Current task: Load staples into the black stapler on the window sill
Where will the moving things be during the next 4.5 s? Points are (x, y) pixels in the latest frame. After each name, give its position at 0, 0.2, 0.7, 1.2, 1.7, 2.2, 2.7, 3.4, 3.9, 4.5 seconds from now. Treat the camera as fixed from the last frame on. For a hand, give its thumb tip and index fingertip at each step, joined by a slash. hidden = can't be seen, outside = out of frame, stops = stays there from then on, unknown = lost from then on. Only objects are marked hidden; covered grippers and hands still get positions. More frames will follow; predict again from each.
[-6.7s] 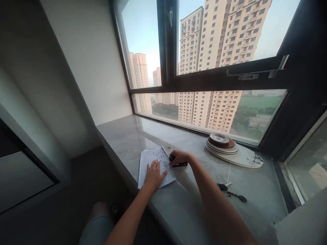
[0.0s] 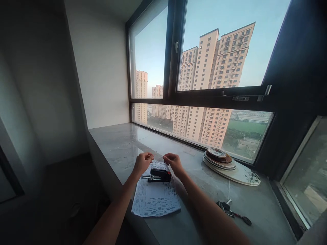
short strip of staples: hidden hidden hidden hidden hidden (162, 158) (143, 162) (149, 150) hidden hidden
short strip of staples: (163, 157) (151, 162) (148, 164) (159, 155) (166, 159) hidden hidden hidden hidden hidden
left hand: (153, 154)/(154, 156) (148, 160)/(148, 158) (149, 165)/(150, 163) (142, 165)/(145, 162) (137, 167)/(138, 164) (135, 167)/(138, 166) (135, 168)/(137, 166) (148, 151)/(148, 151) (140, 162)/(144, 160) (138, 163)/(139, 165)
right hand: (164, 156)/(163, 159) (154, 160)/(152, 164) (147, 163)/(147, 167) (158, 153)/(157, 156) (167, 159)/(165, 160) (164, 164)/(161, 159) (148, 164)/(142, 161) (158, 154)/(158, 154) (165, 157)/(163, 157) (174, 166)/(170, 164)

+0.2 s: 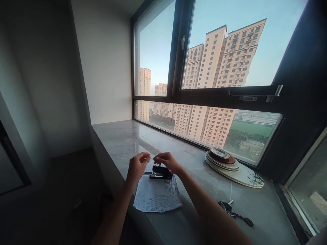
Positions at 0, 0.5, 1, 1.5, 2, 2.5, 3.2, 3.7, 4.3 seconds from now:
short strip of staples: hidden hidden hidden hidden (164, 155) (145, 158) (152, 147) hidden hidden
short strip of staples: (154, 159) (151, 160) (162, 152) (169, 156) hidden hidden hidden hidden hidden
left hand: (152, 156)/(152, 155) (152, 161)/(153, 160) (145, 161)/(148, 158) (140, 163)/(140, 160) (138, 163)/(141, 162) (137, 164)/(140, 162) (151, 148)/(151, 148) (142, 158)/(147, 156) (140, 159)/(141, 161)
right hand: (157, 157)/(155, 161) (150, 160)/(150, 163) (161, 150)/(160, 153) (170, 157)/(167, 157) (166, 161)/(164, 157) (151, 160)/(145, 157) (161, 151)/(160, 151) (167, 155)/(165, 154) (176, 164)/(173, 161)

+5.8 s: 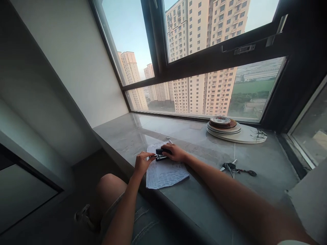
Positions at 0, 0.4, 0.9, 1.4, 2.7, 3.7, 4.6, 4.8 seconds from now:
black stapler: (163, 154) (164, 154) (164, 154) (163, 154) (163, 154) (156, 154) stops
left hand: (155, 157)/(156, 154) (156, 157)/(156, 156) (152, 154)/(154, 153) (155, 156)/(156, 154) (155, 161)/(153, 151) (143, 154)/(144, 156) (141, 156)/(143, 158) (139, 157)/(141, 159)
right hand: (163, 154)/(161, 150) (163, 154)/(161, 150) (164, 154)/(161, 150) (163, 154)/(161, 150) (162, 154)/(160, 150) (179, 137)/(177, 140) (155, 147)/(152, 146) (154, 147)/(150, 147)

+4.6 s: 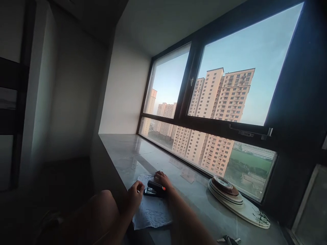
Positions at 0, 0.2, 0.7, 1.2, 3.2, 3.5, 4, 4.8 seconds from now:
black stapler: (155, 189) (155, 189) (155, 189) (155, 189) (159, 191) (160, 192) (159, 191) (161, 184)
left hand: (145, 184)/(145, 188) (143, 184)/(143, 188) (150, 191)/(152, 193) (160, 178)/(159, 171) unknown
right hand: (156, 180)/(153, 178) (154, 181)/(151, 178) (173, 191)/(168, 186) (171, 188)/(167, 184) (167, 185)/(162, 183) (167, 185)/(162, 182) (162, 197)/(158, 189) (165, 185)/(161, 181)

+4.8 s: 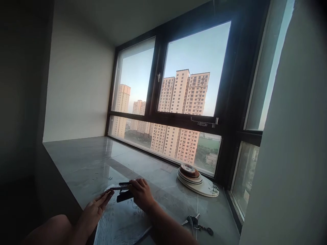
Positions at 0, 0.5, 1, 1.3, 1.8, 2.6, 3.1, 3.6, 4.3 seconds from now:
black stapler: (127, 191) (131, 193) (136, 200) (136, 200) (136, 200) (136, 200) (137, 197) stops
short strip of staples: hidden (113, 194) (119, 191) (123, 188) (129, 184) (148, 178) stops
short strip of staples: hidden hidden hidden hidden hidden hidden hidden (113, 191) (120, 198)
left hand: (107, 195)/(108, 190) (112, 192)/(111, 191) (119, 194)/(118, 189) (123, 195)/(121, 188) (130, 182)/(130, 176) (110, 184)/(114, 180) (109, 184)/(109, 184) (110, 189)/(109, 191) (121, 200)/(121, 197)
right hand: (132, 190)/(127, 187) (131, 200)/(135, 196) (120, 203)/(116, 197) (118, 204)/(116, 196) (133, 182)/(131, 181) (150, 183)/(148, 178) (136, 200)/(132, 190) (134, 201)/(130, 190) (135, 201)/(129, 191)

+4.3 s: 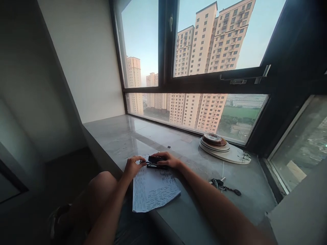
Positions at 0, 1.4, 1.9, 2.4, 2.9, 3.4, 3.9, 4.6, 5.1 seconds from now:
black stapler: (157, 162) (159, 163) (142, 166) (142, 166) (142, 166) (142, 166) (154, 161) (152, 162) (141, 160)
left hand: (146, 163)/(146, 161) (142, 162)/(142, 157) (134, 162)/(135, 164) (124, 160)/(125, 160) (123, 160)/(125, 162) (149, 172)/(151, 165) (144, 163)/(149, 160) (141, 158)/(144, 157) (136, 157)/(139, 156)
right hand: (158, 164)/(152, 157) (157, 167)/(149, 155) (167, 151)/(166, 148) (155, 152)/(153, 145) (152, 154)/(150, 147) (163, 148)/(161, 149) (157, 162)/(155, 154) (161, 150)/(160, 156) (158, 160)/(152, 154)

